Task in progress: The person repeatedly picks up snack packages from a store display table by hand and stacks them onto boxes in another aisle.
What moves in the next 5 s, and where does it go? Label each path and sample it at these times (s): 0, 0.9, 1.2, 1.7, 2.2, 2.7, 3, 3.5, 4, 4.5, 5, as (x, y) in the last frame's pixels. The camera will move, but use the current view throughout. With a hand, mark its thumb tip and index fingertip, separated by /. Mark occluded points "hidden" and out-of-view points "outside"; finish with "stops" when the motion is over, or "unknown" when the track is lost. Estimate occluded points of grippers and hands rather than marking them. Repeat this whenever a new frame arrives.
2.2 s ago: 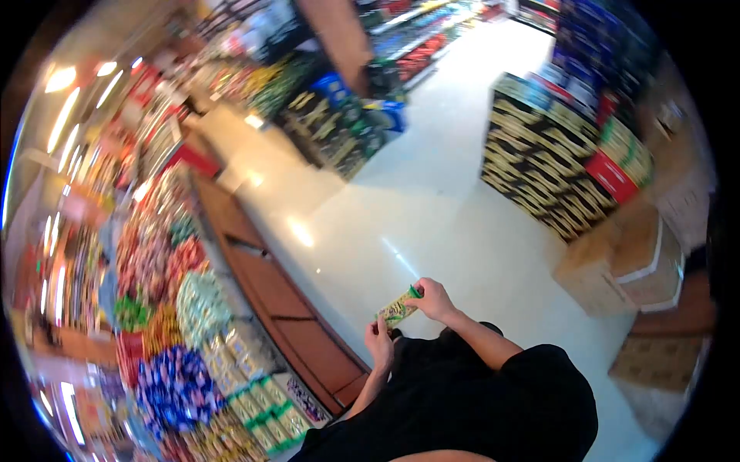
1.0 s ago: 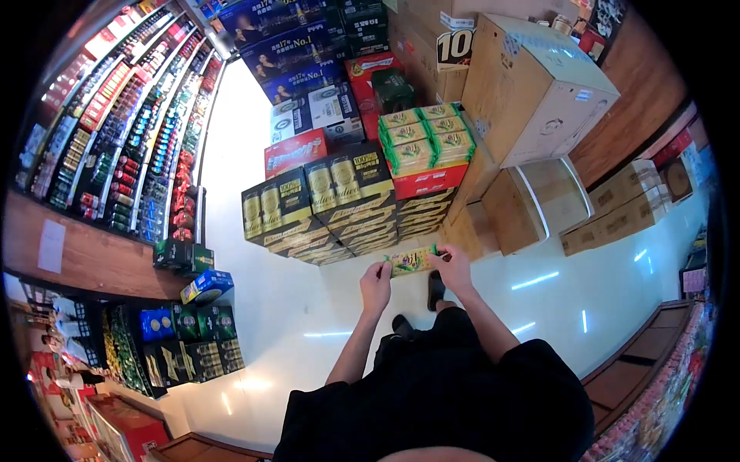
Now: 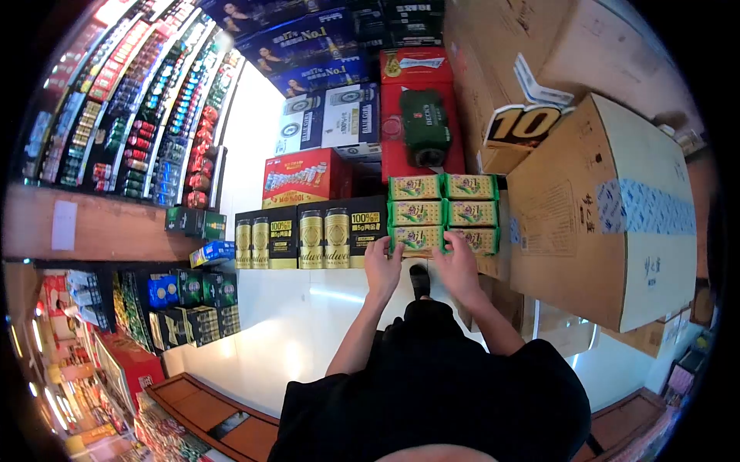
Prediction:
green and yellow cracker packet: hidden hidden outside outside outside outside outside outside outside (346, 450) (371, 396)
left hand: (402, 245)/(389, 239) (335, 438)/(330, 433) outside outside outside outside outside outside outside outside/(331, 461) (349, 409)/(346, 404)
right hand: (437, 252)/(448, 234) (327, 456)/(321, 447) outside outside outside outside outside outside outside (357, 450)/(359, 445) (384, 401)/(390, 394)

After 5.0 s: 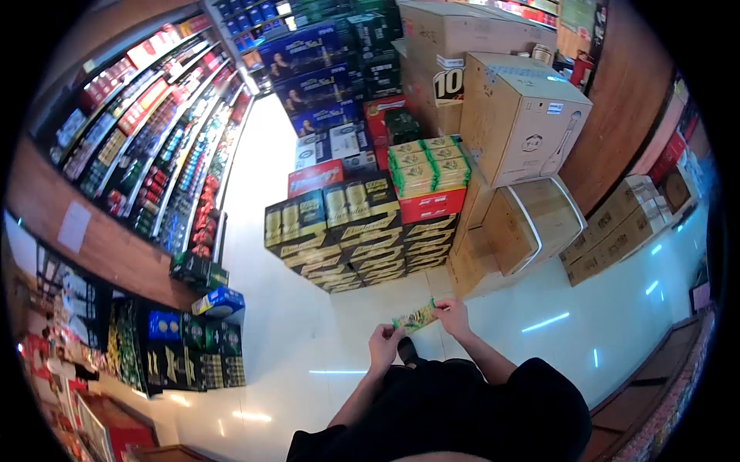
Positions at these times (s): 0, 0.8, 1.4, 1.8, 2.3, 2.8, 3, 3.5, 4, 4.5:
green and yellow cracker packet: (417, 319) (442, 164) (439, 142) stops
left hand: (401, 329)/(395, 331) (429, 166)/(425, 162) (430, 143)/(427, 143) (402, 217)/(402, 216) (403, 386)/(401, 380) outside outside outside outside outside
right hand: (433, 312)/(436, 305) (456, 160)/(461, 155) (449, 144)/(453, 137) (432, 150)/(435, 140) (368, 344)/(353, 331) outside outside outside outside outside

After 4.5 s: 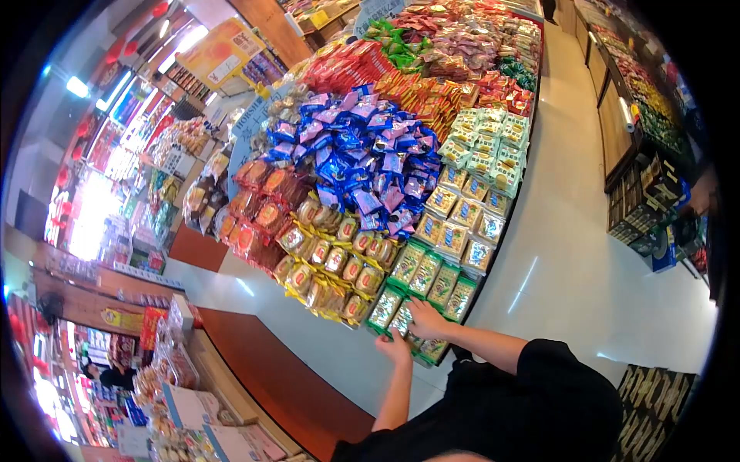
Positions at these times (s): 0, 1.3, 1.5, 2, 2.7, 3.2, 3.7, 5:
green and yellow cracker packet: (402, 318) (619, 397) (626, 425) (638, 450) hidden hidden hidden hidden
left hand: (394, 327)/(384, 335) (622, 391)/(622, 383) (634, 418)/(636, 411) (645, 451)/(651, 440) unknown
right hand: (411, 327)/(408, 304) (627, 410)/(634, 408) (629, 440)/(632, 440) unknown

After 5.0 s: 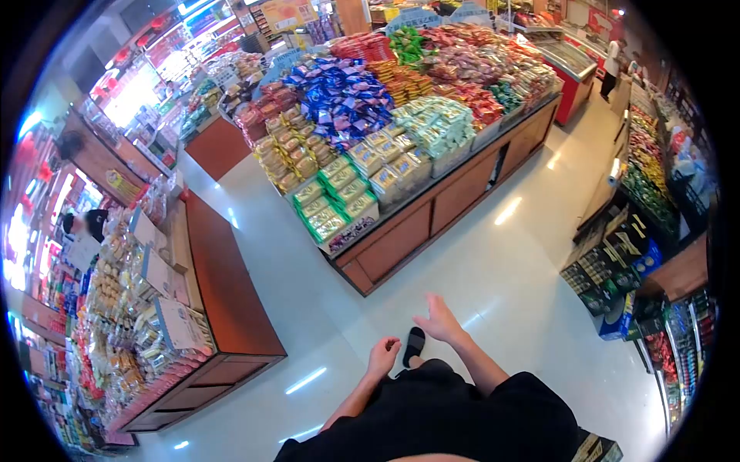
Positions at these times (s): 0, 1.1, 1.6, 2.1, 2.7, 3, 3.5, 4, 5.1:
green and yellow cracker packet: (351, 189) (351, 189) (350, 192) (387, 232) (468, 382) (478, 435) outside outside hidden
left hand: (399, 343)/(398, 340) (346, 202)/(343, 207) (343, 203)/(338, 210) (376, 240)/(369, 243) (458, 371)/(454, 364) (479, 425)/(481, 416) outside outside unknown
right hand: (416, 317)/(428, 293) (354, 191)/(362, 183) (351, 191)/(359, 186) (402, 230)/(410, 223) (475, 391)/(483, 399) (477, 447)/(477, 454) outside outside unknown

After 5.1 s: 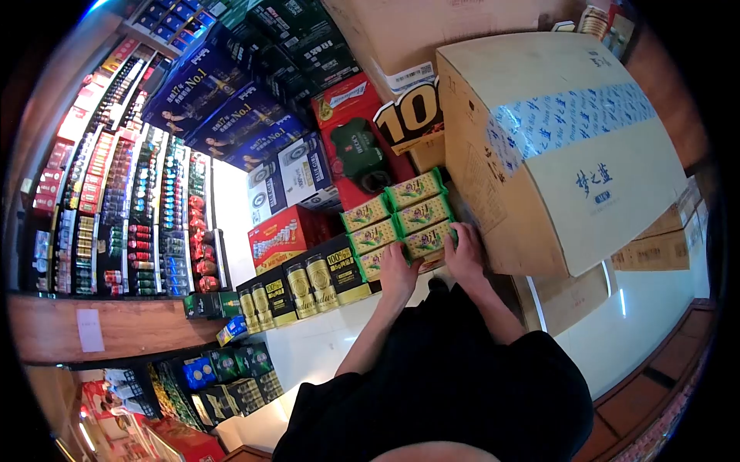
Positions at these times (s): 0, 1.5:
left hand: (419, 261)/(401, 245) outside
right hand: (448, 237)/(454, 224) outside

